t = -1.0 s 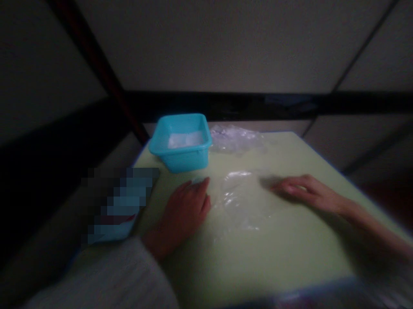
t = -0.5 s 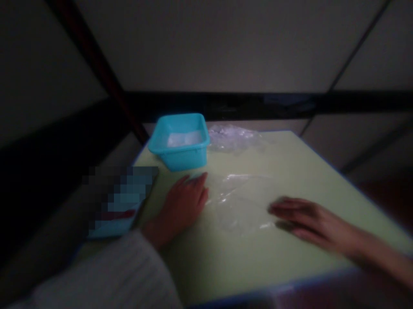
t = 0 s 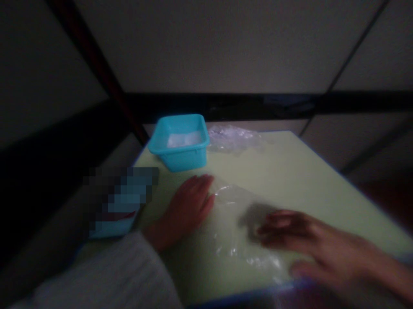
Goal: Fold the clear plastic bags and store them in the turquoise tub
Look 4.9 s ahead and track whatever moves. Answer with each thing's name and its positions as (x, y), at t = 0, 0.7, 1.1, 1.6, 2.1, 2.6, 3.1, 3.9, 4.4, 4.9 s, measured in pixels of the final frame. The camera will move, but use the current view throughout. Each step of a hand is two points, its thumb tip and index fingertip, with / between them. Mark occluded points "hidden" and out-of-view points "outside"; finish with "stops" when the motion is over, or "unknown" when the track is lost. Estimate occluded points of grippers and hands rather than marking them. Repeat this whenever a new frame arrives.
clear plastic bag: (244, 232) (248, 226) (247, 223) (246, 219) stops
left hand: (212, 197)/(216, 183) (260, 306)/(269, 296) outside/(267, 297) (238, 276)/(256, 258) (230, 238)/(244, 220) (215, 197)/(218, 176) (239, 271)/(257, 232) (241, 290)/(260, 248) (221, 205)/(235, 195) (221, 182)/(232, 190)
right hand: (292, 278)/(261, 248) (236, 203)/(220, 184) (245, 193)/(233, 177) (255, 176)/(250, 172) (253, 178)/(242, 170) (247, 184)/(235, 173) (247, 182)/(237, 171) (241, 181)/(232, 173) (261, 166)/(241, 158) (254, 180)/(236, 171)

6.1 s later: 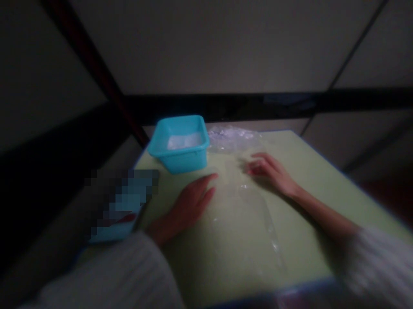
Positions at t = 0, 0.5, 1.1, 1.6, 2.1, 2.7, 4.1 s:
clear plastic bag: (241, 218) (241, 218) (241, 218) (241, 218) (241, 219) (240, 218) (236, 188)
left hand: (213, 189)/(217, 178) (210, 179)/(217, 178) (220, 184)/(229, 188) (217, 179)/(231, 188) (213, 178)/(230, 186) (218, 180)/(230, 190) (226, 188)/(233, 194)
right hand: (260, 161)/(252, 160) (263, 157)/(256, 156) (249, 190)/(232, 175) (254, 185)/(235, 169) (249, 204)/(238, 194) (265, 300)/(259, 282) (283, 193)/(252, 187)

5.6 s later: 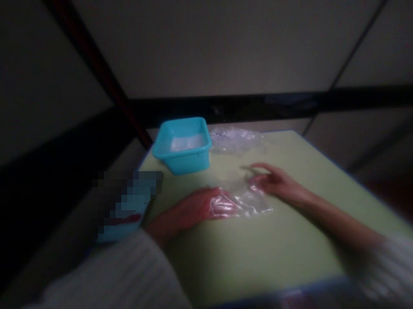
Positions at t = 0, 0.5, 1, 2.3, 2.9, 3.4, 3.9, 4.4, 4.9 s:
left hand: (223, 191)/(234, 198) (219, 194)/(217, 180) (214, 196)/(220, 184) (229, 207)/(232, 186) (231, 218)/(231, 189) (227, 228)/(231, 208) (226, 225)/(227, 214) (225, 224)/(227, 211) (221, 211)/(228, 210)
right hand: (258, 188)/(252, 168) (257, 187)/(250, 182) (259, 187)/(250, 182) (246, 206)/(237, 181) (247, 216)/(241, 182) (270, 217)/(270, 215) (268, 213)/(274, 217) (268, 202)/(271, 208) (272, 197)/(268, 199)

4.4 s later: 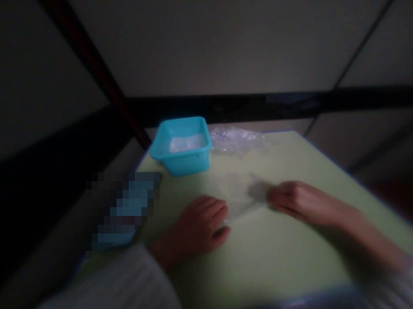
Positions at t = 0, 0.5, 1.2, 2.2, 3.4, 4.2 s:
clear plastic bag: (239, 198) (242, 194) (250, 209) (243, 207) (242, 217) (242, 214)
left hand: (226, 228)/(228, 214) (222, 215)/(229, 213) (221, 206)/(225, 221) (218, 209)/(212, 183) (206, 193)/(210, 184) (206, 192)/(210, 187)
right hand: (271, 205)/(273, 212) (275, 200)/(270, 202) (286, 190)/(288, 193) (263, 187)/(266, 187) (270, 232)/(245, 185) (263, 224)/(247, 178)

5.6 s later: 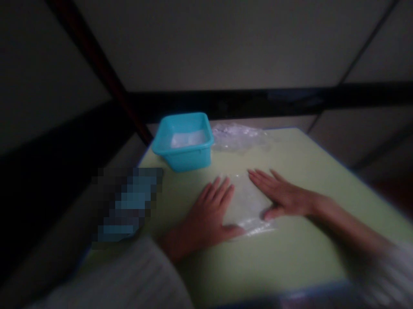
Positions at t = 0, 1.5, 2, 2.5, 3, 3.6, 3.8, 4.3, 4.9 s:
right hand: (265, 221)/(250, 176) (259, 221)/(245, 177) (259, 226)/(243, 185) (259, 183)/(250, 190) (265, 171)/(258, 180) (254, 188)/(248, 194) (262, 171)/(256, 184) (275, 227)/(280, 232) (278, 225)/(286, 233)

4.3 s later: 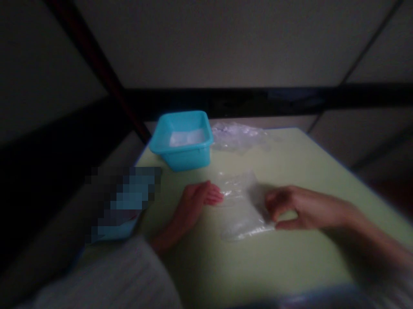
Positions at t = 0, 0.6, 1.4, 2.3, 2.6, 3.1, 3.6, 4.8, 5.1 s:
clear plastic bag: (242, 204) (242, 205) (242, 203) (242, 203) (241, 200) (240, 197) (235, 185) stops
left hand: (215, 181)/(219, 193) (214, 181)/(219, 192) (214, 182)/(219, 192) (214, 182)/(220, 193) (213, 182)/(219, 193) (207, 179)/(213, 191) (209, 181)/(210, 188) (214, 189)/(209, 182) (214, 188)/(209, 183)
right hand: (275, 229)/(279, 235) (277, 226)/(285, 235) (282, 222)/(282, 231) (268, 211)/(262, 211) (270, 209)/(263, 208) (269, 196)/(270, 200) (258, 184)/(260, 175) (260, 182)/(258, 177) (263, 182)/(267, 174)

